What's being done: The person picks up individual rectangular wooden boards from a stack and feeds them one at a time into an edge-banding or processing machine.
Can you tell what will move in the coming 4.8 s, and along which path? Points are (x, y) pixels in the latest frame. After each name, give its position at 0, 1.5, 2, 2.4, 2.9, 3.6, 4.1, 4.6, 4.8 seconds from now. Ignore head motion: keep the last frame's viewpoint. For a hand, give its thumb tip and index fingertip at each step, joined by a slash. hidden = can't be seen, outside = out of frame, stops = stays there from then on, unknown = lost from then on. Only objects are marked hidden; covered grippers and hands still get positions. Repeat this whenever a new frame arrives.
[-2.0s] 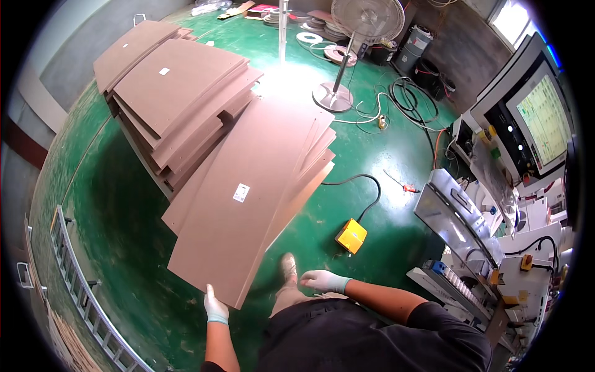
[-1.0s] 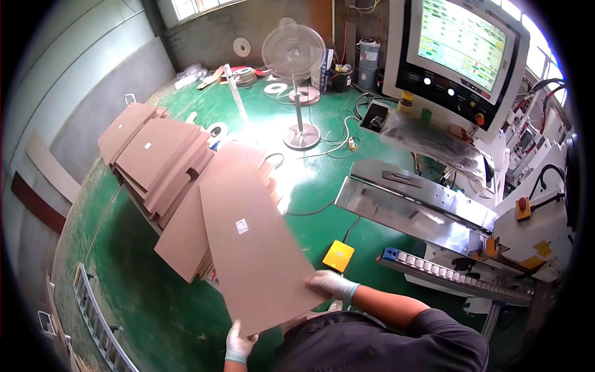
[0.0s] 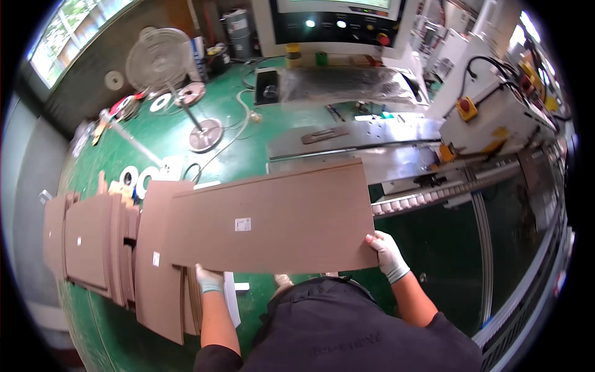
long brown board with groove: (268, 221) (436, 150) (417, 164) (419, 179) (414, 216) stops
long brown board with drilled holes: (160, 259) (160, 259) (160, 259) (160, 259) (166, 256) (182, 281) (181, 279) (179, 276) (177, 275)
left hand: (198, 260)/(207, 250) (328, 246)/(334, 255) (314, 274)/(311, 272) (187, 326)/(182, 331) (172, 332)/(178, 335) (234, 358)/(241, 354) (196, 358)/(200, 359) (194, 356)/(197, 356) (191, 357)/(197, 357)
right hand: (368, 236)/(361, 235) (442, 208)/(435, 204) (403, 218)/(387, 219) (432, 209)/(419, 205) (330, 233)/(320, 240) (223, 284)/(230, 287) (228, 291)/(226, 296) (234, 271)/(238, 276) (248, 267)/(254, 268)

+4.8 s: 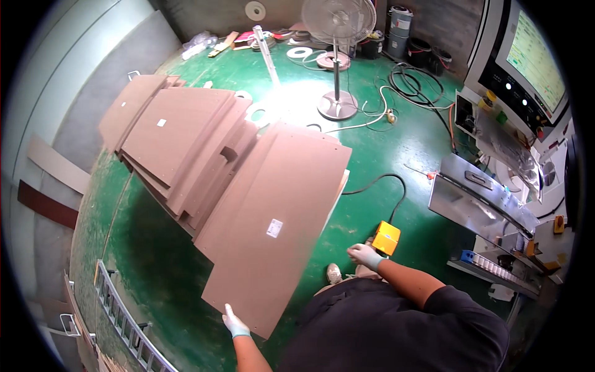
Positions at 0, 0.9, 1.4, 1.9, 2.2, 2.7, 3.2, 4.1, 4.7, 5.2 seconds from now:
long brown board with drilled holes: (274, 221) (284, 224) (302, 239) (454, 279) (480, 269) (479, 232) (496, 227) (534, 244) (506, 256) (521, 263)
brown board with groove and holes: (223, 226) (223, 226) (223, 226) (223, 226) (223, 226) (223, 226) (223, 226) (223, 226) (223, 226) (257, 184)
left hand: (226, 305)/(228, 305) (212, 303)/(226, 296) (265, 328)/(272, 318) (371, 323)/(385, 311) (400, 301)/(398, 289) (389, 260)/(394, 254) (284, 201)/(295, 198) (436, 252)/(426, 262) (415, 259)/(405, 258) (232, 257)/(228, 258)
right hand: (350, 251)/(351, 254) (384, 273)/(385, 273) (330, 297)/(329, 293) (435, 282)/(415, 281) (438, 262)/(429, 258) (438, 277)/(429, 273) (480, 279)/(475, 279) (502, 288)/(498, 286) (499, 283)/(493, 273) (507, 277)/(500, 271)

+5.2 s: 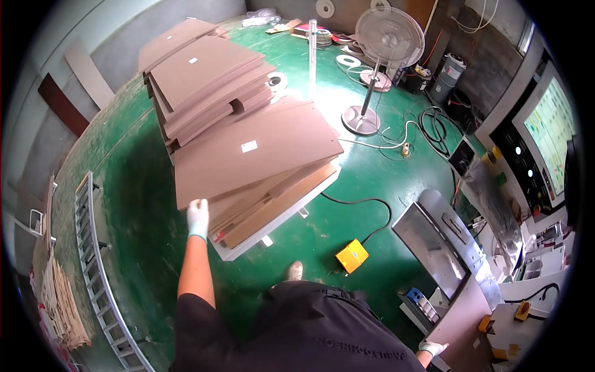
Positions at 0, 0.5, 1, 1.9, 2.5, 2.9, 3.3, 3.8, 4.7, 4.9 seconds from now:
brown board with groove and holes: (249, 149) (248, 154) (244, 168) (355, 205) (403, 241) (452, 284) (483, 317) (484, 321) (469, 332) hidden
brown board with groove and holes: hidden (204, 171) (204, 171) (204, 171) (204, 171) (204, 171) (204, 171) (204, 171) (204, 171) (248, 159)
left hand: (199, 201)/(196, 202) (181, 202)/(181, 208) (231, 263)/(237, 268) (321, 262)/(331, 264) (273, 189)/(284, 191) (310, 222)/(320, 224) (358, 256)/(360, 264) (396, 309)/(380, 320) (197, 216)/(187, 222) (198, 218)/(186, 225)
right hand: (448, 341)/(444, 332) (402, 300)/(395, 299) (285, 250)/(286, 248) (368, 270)/(363, 262) (419, 317)/(416, 309) (419, 328)/(414, 323) (420, 318)/(413, 314) (442, 345)/(439, 340) (443, 333)/(436, 325) (409, 294)/(397, 290)

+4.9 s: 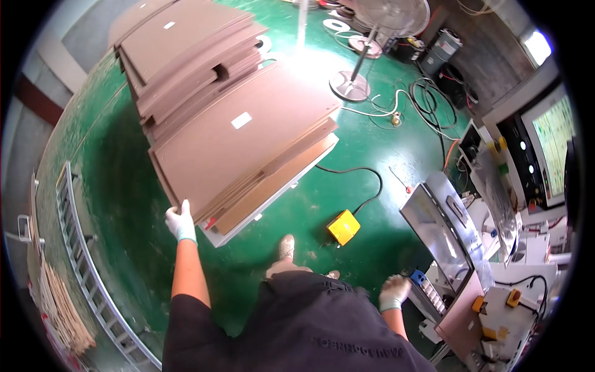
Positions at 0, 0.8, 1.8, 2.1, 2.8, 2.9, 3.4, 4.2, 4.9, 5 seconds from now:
brown board with groove and holes: (240, 128) (251, 131) (339, 177) (363, 195) (407, 243) (422, 256) (440, 274) (485, 308) (483, 342) (483, 342)
plain brown board with label: hidden (276, 137) (276, 137) (276, 137) (276, 137) (276, 137) (276, 137) (276, 137) (243, 126) (240, 124)
left hand: (188, 200)/(175, 208) (233, 232)/(246, 240) (311, 250)/(319, 243) (309, 211)/(317, 209) (297, 182)/(306, 185) (313, 196)/(322, 199) (364, 249)/(363, 254) (403, 314)/(390, 311) (189, 212)/(200, 214) (193, 213)/(204, 215)
right hand: (412, 277)/(400, 271) (274, 212)/(273, 212) (391, 242)/(376, 230) (389, 257)/(386, 249) (421, 304)/(414, 294) (423, 317)/(418, 305) (421, 297)/(400, 292) (441, 329)/(439, 319) (427, 289)/(418, 283) (407, 272)/(395, 268)

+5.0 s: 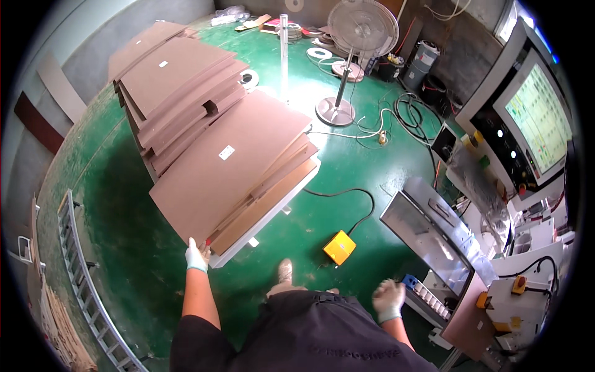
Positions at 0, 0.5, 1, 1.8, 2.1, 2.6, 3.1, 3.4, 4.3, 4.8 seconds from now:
plain brown board with label: (228, 155) (240, 177) (242, 200) (350, 219) (365, 220) (362, 225) (415, 258) (430, 271) (490, 311) (471, 306)
left hand: (191, 238)/(202, 240) (236, 273)/(248, 274) (223, 295)/(228, 291) (301, 277)/(316, 277) (295, 246)/(308, 250) (245, 190)/(256, 191) (296, 213)/(308, 213) (330, 238)/(338, 238) (396, 325)/(389, 324) (219, 223)/(217, 222)
right hand: (399, 278)/(388, 277) (271, 261)/(274, 258) (276, 281)/(277, 275) (356, 254)/(347, 251) (372, 272)/(364, 268) (394, 285)/(388, 287) (404, 312)/(396, 307) (402, 306)/(393, 299) (435, 332)/(432, 320) (443, 337)/(441, 325)

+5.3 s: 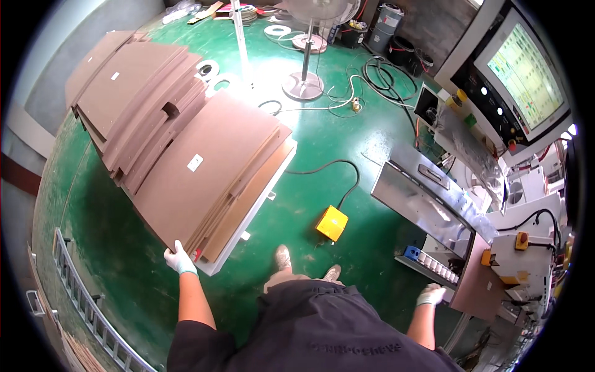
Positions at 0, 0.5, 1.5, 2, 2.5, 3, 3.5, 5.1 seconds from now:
plain brown board with label: (200, 166) (213, 165) (260, 188) (292, 186) (313, 197) (339, 204) (404, 233) (476, 278)
left hand: (178, 239)/(171, 246) (217, 250)/(220, 252) (231, 258)/(240, 256) (277, 249)/(295, 246) (225, 188)/(235, 188) (228, 190)/(239, 190) (297, 215)/(308, 217) (268, 261)/(263, 263)
right hand: (441, 288)/(437, 284) (312, 223)/(309, 225) (300, 222)/(310, 214) (363, 219)/(341, 210) (355, 255)/(353, 248) (387, 260)/(381, 260) (421, 285)/(414, 279) (450, 292)/(442, 281)

